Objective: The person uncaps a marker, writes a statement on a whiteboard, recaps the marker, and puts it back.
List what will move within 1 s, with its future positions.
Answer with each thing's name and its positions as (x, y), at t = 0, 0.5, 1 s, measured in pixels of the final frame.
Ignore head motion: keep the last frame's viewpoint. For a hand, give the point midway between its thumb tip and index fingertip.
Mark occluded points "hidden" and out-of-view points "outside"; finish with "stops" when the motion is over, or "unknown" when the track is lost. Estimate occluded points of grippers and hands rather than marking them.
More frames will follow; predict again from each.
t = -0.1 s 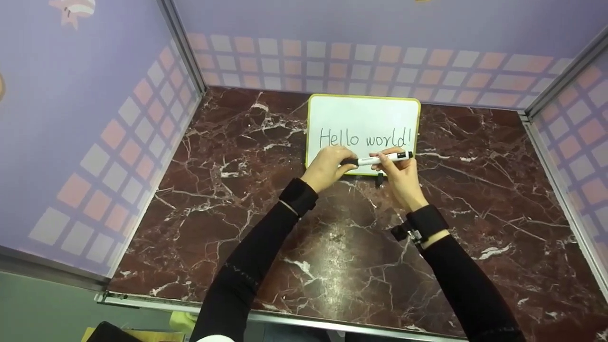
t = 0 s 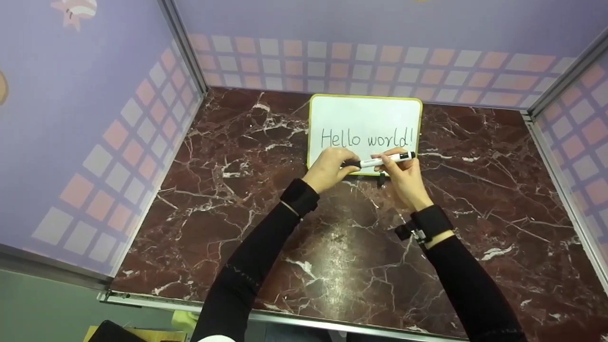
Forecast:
right hand: (378, 153) (380, 153) (389, 147)

